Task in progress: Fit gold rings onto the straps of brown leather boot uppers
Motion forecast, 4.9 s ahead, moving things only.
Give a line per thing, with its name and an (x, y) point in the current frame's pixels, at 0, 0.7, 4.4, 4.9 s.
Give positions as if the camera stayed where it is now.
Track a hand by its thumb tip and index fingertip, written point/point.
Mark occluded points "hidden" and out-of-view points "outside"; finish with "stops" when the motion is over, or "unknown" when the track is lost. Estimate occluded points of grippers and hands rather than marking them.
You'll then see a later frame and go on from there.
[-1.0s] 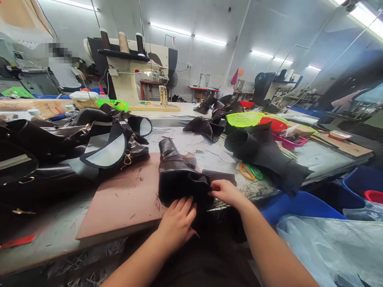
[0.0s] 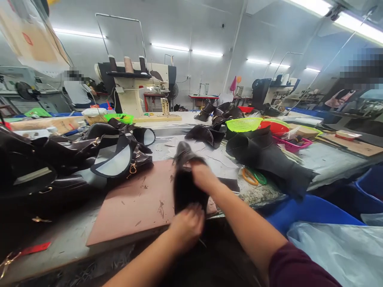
brown leather boot upper with gold buckle: (189, 179) (181, 180) (176, 179) (175, 178)
left hand: (190, 221)/(197, 215) (172, 222)/(184, 209) (181, 201)/(181, 194) (181, 202)/(183, 195)
right hand: (192, 175)/(186, 171) (190, 180)/(183, 175) (180, 188)/(178, 186) (181, 184)/(178, 179)

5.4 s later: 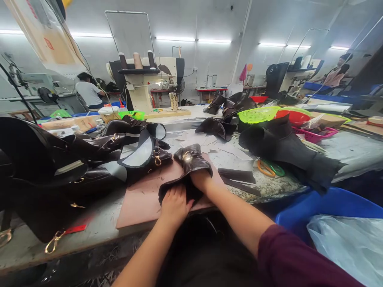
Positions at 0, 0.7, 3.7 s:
brown leather boot upper with gold buckle: (189, 170) (190, 170) (211, 110)
left hand: (190, 198)/(184, 186) (189, 205)/(185, 190) (146, 185)/(146, 172)

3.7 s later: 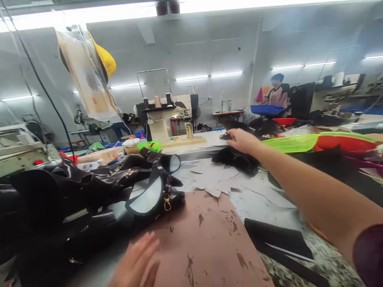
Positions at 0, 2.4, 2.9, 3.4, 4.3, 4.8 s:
brown leather boot upper with loose strap: (153, 192) (203, 215) hidden hidden (197, 226) (199, 227)
white insert sheet: hidden (263, 188) (262, 190) (254, 180) (246, 270) (265, 261)
left hand: (151, 248)/(153, 228) (227, 252)/(227, 241) unknown
right hand: (226, 143)/(226, 135) (254, 183)/(255, 180) (256, 181)/(258, 180) (270, 186)/(261, 179) (244, 261)/(241, 248) (257, 261)/(248, 255)

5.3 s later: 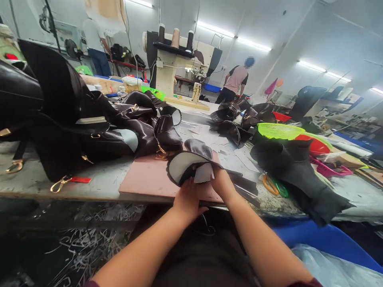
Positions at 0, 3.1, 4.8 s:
brown leather boot upper with loose strap: (193, 159) (230, 164) (221, 164)
white insert sheet: hidden (217, 176) (205, 175)
left hand: (205, 209)/(198, 184) (208, 186)/(207, 188) (198, 181)/(197, 183)

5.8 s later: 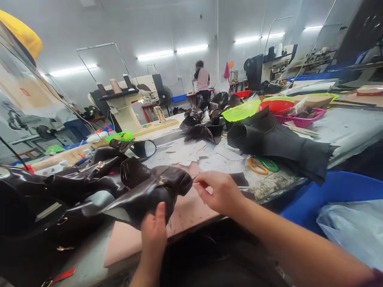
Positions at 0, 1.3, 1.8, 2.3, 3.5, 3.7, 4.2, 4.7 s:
brown leather boot upper with loose strap: (153, 195) hidden (168, 219) (176, 218) (170, 223) (165, 224) (166, 238) (161, 241)
right hand: (193, 191)/(189, 191) (200, 185)/(203, 177) (177, 220)/(173, 210) (207, 202)/(200, 201) (175, 233)/(167, 243) (173, 226)/(164, 225) (173, 235)/(168, 238) (174, 246)/(162, 249)

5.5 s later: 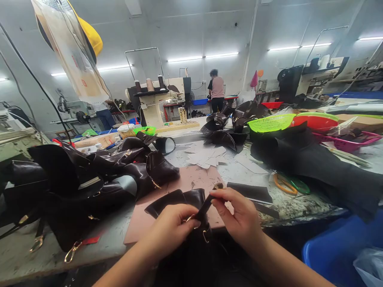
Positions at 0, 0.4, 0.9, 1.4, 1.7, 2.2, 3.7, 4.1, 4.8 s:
brown leather boot upper with loose strap: (189, 227) (187, 225) (186, 227) (188, 231) (187, 226) (193, 221) (196, 229) (196, 231) (196, 233)
left hand: (198, 225)/(204, 227) (193, 221)/(187, 219) (193, 218)/(186, 217) (196, 235)/(195, 232) (192, 228)/(194, 225) (193, 225)/(195, 224) (206, 238)/(200, 236) (198, 240)/(194, 228) (196, 238)/(195, 228)
right hand: (216, 202)/(211, 195) (209, 213)/(213, 218) (196, 227)/(198, 229) (203, 234)/(194, 224) (202, 210)/(197, 213) (211, 197)/(213, 200) (207, 199)/(210, 205) (209, 224)/(206, 226) (202, 225)/(200, 227)

